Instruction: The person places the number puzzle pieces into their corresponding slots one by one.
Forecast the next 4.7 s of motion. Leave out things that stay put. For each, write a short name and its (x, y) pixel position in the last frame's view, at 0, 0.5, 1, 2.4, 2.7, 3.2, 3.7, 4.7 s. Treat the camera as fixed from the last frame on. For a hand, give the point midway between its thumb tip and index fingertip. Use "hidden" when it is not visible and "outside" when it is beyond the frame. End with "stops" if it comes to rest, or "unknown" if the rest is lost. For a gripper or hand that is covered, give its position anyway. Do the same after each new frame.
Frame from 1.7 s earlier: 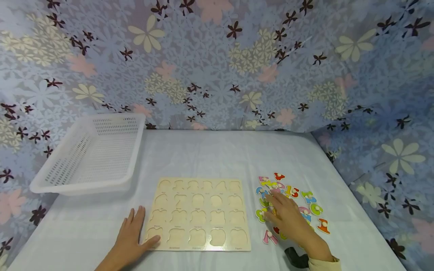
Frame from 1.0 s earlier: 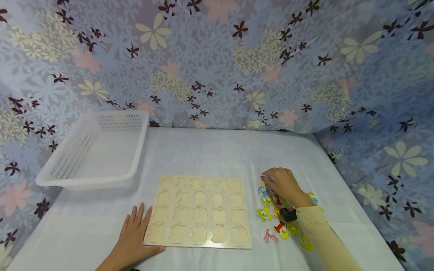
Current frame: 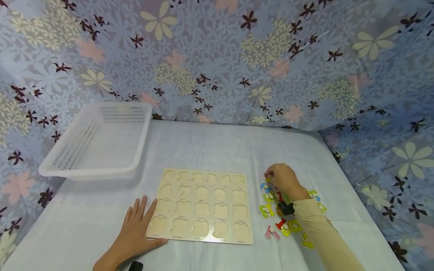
yellow and pink number 17 piece: (268, 179) (256, 179) (214, 215) (198, 229) (198, 228) (198, 227) (197, 227) (190, 224)
right hand: (273, 175) (261, 179) (223, 213) (208, 226) (208, 224) (207, 223) (205, 224) (201, 222)

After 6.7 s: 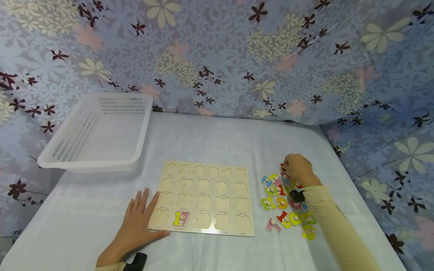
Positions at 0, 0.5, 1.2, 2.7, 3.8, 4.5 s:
red number 4 piece: (283, 167) (265, 162) (223, 176) (225, 174) stops
blue and pink number 10 piece: (285, 177) hidden hidden (283, 181) (275, 171) (237, 190)
right hand: (289, 166) (271, 161) (230, 174) (287, 177) (283, 169) (245, 188)

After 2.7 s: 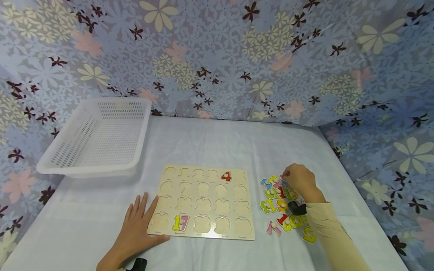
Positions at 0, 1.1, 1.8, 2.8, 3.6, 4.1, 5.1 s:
blue and pink number 10 piece: (283, 181) (275, 172) (239, 191) stops
pink and yellow number 14 piece: (275, 181) (275, 181) (275, 181) (275, 181) (268, 176) (267, 175) (235, 195)
right hand: (287, 177) (283, 170) (246, 189) (250, 183) (275, 173) (272, 175) (243, 194)

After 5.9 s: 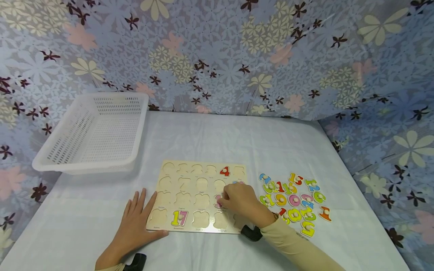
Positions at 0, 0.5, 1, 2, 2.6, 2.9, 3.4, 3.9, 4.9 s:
blue number 2 piece: (264, 178) (264, 178) (261, 175) (252, 170) (198, 169) stops
right hand: (228, 200) (227, 201) (259, 172) (258, 170) (205, 167) (204, 170) (201, 166) (202, 169) (206, 169)

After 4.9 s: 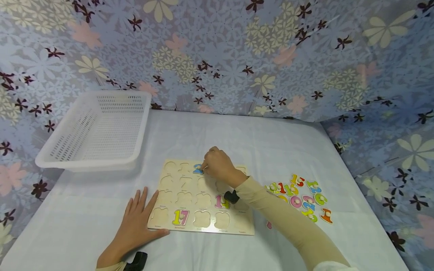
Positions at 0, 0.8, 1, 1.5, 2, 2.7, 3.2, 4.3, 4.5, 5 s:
yellow and red number 15 piece: (297, 181) (297, 181) (298, 180) (299, 180) (299, 180) (255, 190) (243, 204) stops
right hand: (208, 168) (235, 166) (267, 166) (304, 180) (303, 181) (261, 190) (248, 204) (316, 181) (320, 186) (319, 188)

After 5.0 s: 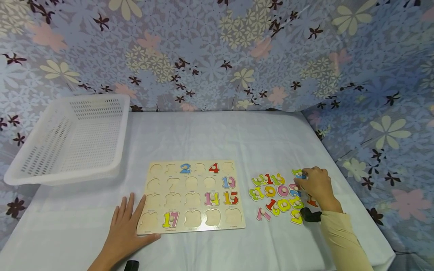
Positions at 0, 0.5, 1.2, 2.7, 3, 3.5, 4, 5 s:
green and blue number 12 piece: (299, 174) (298, 171) (183, 184) (171, 201) stops
green number 3 piece: (259, 180) (259, 180) (259, 180) (259, 180) (259, 180) (259, 180) (258, 181) (205, 165)
right hand: (302, 175) (300, 172) (192, 183) (177, 201) (178, 199) (235, 180) (261, 181) (210, 165)

